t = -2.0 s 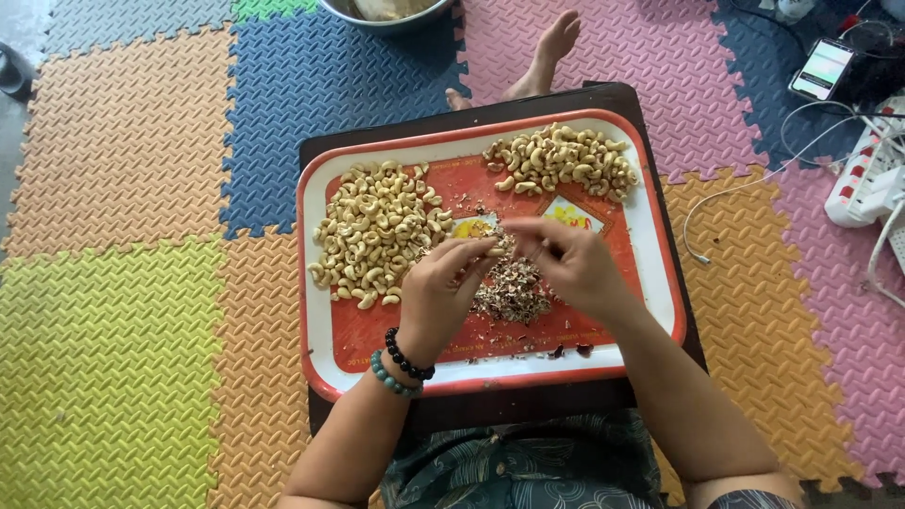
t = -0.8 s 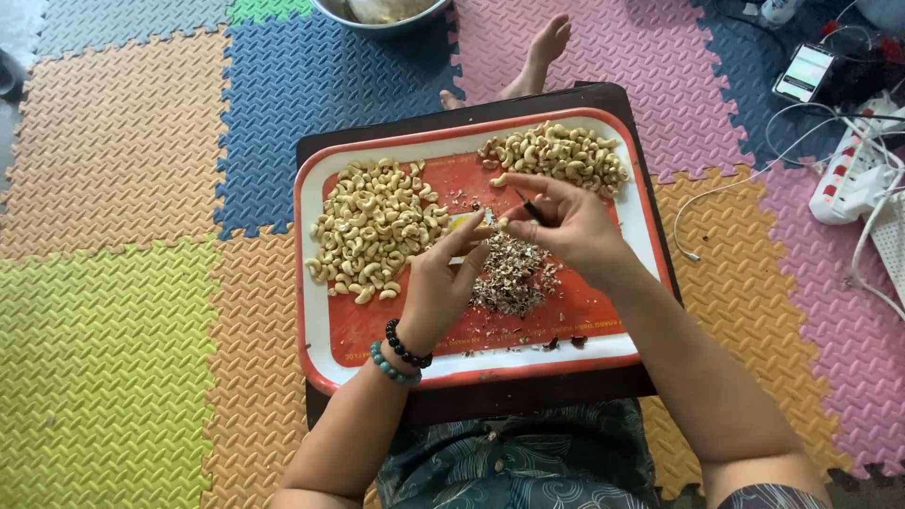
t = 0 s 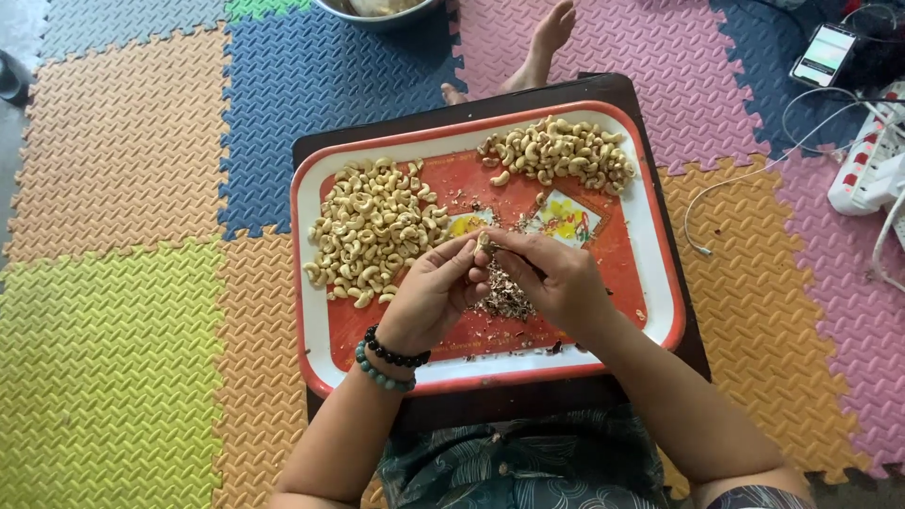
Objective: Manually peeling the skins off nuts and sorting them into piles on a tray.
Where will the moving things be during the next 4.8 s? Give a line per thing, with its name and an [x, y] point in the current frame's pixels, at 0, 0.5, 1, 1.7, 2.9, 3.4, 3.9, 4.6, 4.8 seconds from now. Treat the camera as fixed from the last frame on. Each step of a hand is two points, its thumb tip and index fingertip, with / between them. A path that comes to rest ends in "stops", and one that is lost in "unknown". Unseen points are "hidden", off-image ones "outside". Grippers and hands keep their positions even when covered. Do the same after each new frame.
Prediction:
left hand: [467, 243]/[486, 230] [465, 245]/[487, 234] [468, 247]/[489, 239] [486, 259]/[482, 247] [479, 253]/[473, 247] [481, 256]/[478, 258] [479, 253]/[480, 256] [482, 258]/[483, 261] [480, 254]/[476, 256]

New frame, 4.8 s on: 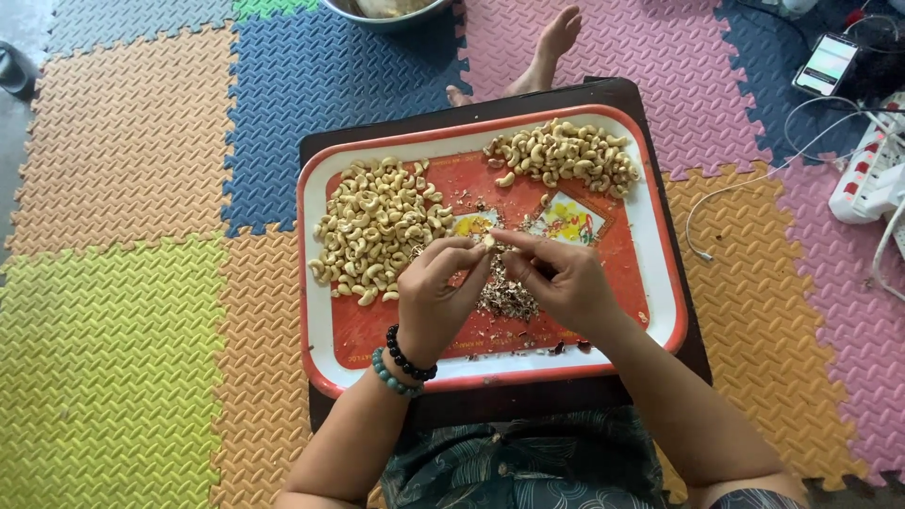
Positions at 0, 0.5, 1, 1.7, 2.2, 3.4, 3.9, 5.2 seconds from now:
small black-handled peeling knife: [542, 266] [540, 265] [549, 212] [507, 232] [540, 253] stops
cashew nut: [488, 242] [487, 242] [444, 217] hidden hidden hidden hidden hidden
cashew nut: [506, 180] [506, 180] [506, 180] [486, 220] [490, 226] [492, 232] stops
left hand: [489, 251]/[485, 253] [489, 251]/[481, 252] [437, 227]/[435, 216] [482, 239]/[476, 214] [483, 235]/[481, 219] [489, 244]/[484, 234] [485, 243]/[485, 234] [470, 236]/[475, 230]
right hand: [508, 258]/[497, 234] [507, 250]/[494, 231] [528, 208]/[519, 168] [485, 237]/[476, 188] [510, 244]/[499, 215] [511, 238]/[495, 223] [509, 244]/[497, 224] [508, 250]/[497, 223]

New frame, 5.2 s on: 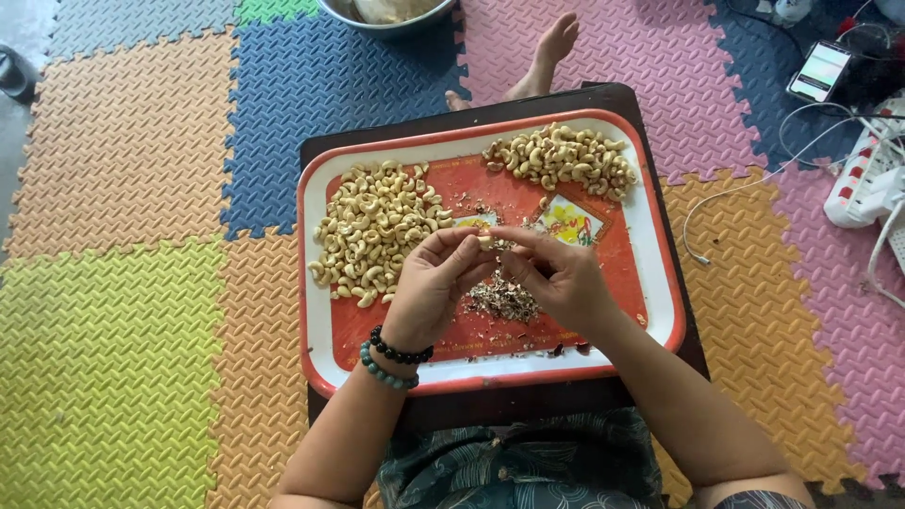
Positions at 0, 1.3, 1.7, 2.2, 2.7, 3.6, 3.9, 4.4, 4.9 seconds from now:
small black-handled peeling knife: [539, 264] [537, 265] [540, 265] [532, 259] [528, 253] [715, 181] [681, 198] [656, 180] [676, 159]
left hand: [468, 241]/[473, 235] [472, 242]/[475, 237] [472, 242]/[475, 237] [469, 239]/[468, 248] [470, 240]/[476, 237] [312, 207]/[284, 202] [294, 206]/[288, 215] [296, 188]/[290, 201] [435, 187]/[445, 167]
right hand: [506, 255]/[495, 228] [503, 258]/[493, 234] [507, 255]/[493, 234] [503, 255]/[488, 237] [510, 252]/[493, 237] [691, 186]/[735, 142] [660, 199]/[678, 173] [645, 178]/[669, 153] [660, 153]/[692, 119]

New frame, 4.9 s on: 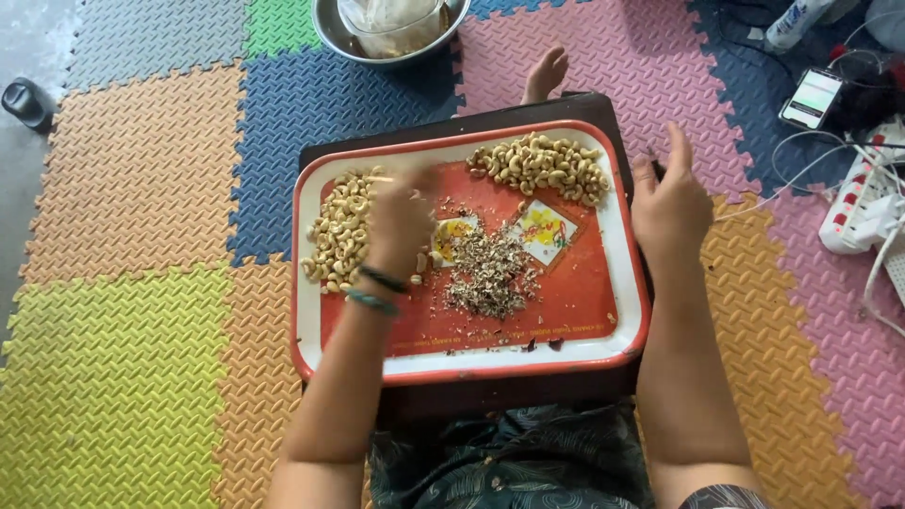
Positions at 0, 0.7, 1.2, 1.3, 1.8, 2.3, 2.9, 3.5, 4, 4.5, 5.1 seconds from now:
small black-handled peeling knife: [656, 167] [574, 222] [543, 246] [540, 247] [535, 251] [539, 247] [539, 247] [554, 250] [543, 248] stops
cashew nut: hidden [527, 211] [498, 226] stops
left hand: [427, 194]/[437, 174] [516, 217]/[522, 207] [494, 238]/[495, 215] [490, 238]/[494, 215] [488, 241]/[488, 218] [487, 234]/[487, 214] [490, 238]/[487, 220] [491, 237]/[491, 226] [489, 233]/[491, 212] stops
right hand: [641, 161]/[671, 129] [547, 212]/[538, 199] [512, 241]/[502, 215] [509, 241]/[498, 215] [506, 243]/[497, 228] [506, 236]/[495, 216] stops

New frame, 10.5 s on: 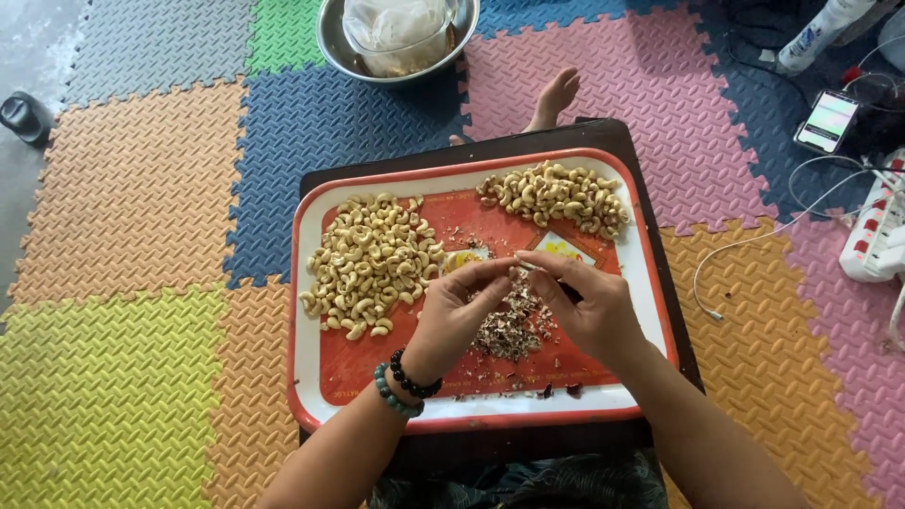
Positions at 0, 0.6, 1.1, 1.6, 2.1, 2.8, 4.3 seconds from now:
small black-handled peeling knife: [567, 290] [561, 297] [563, 296] [564, 299] [576, 297] [574, 293] [661, 264]
left hand: [508, 282]/[513, 262] [503, 273]/[505, 257] [510, 283]/[509, 258] [508, 283]/[511, 262] [510, 282]/[516, 272] [512, 279]/[515, 268] [485, 249]/[491, 239]
right hand: [535, 278]/[524, 256] [527, 284]/[516, 266] [525, 284]/[516, 258] [525, 288]/[518, 262] [524, 279]/[511, 268] [531, 278]/[512, 261] [612, 244]/[618, 199]

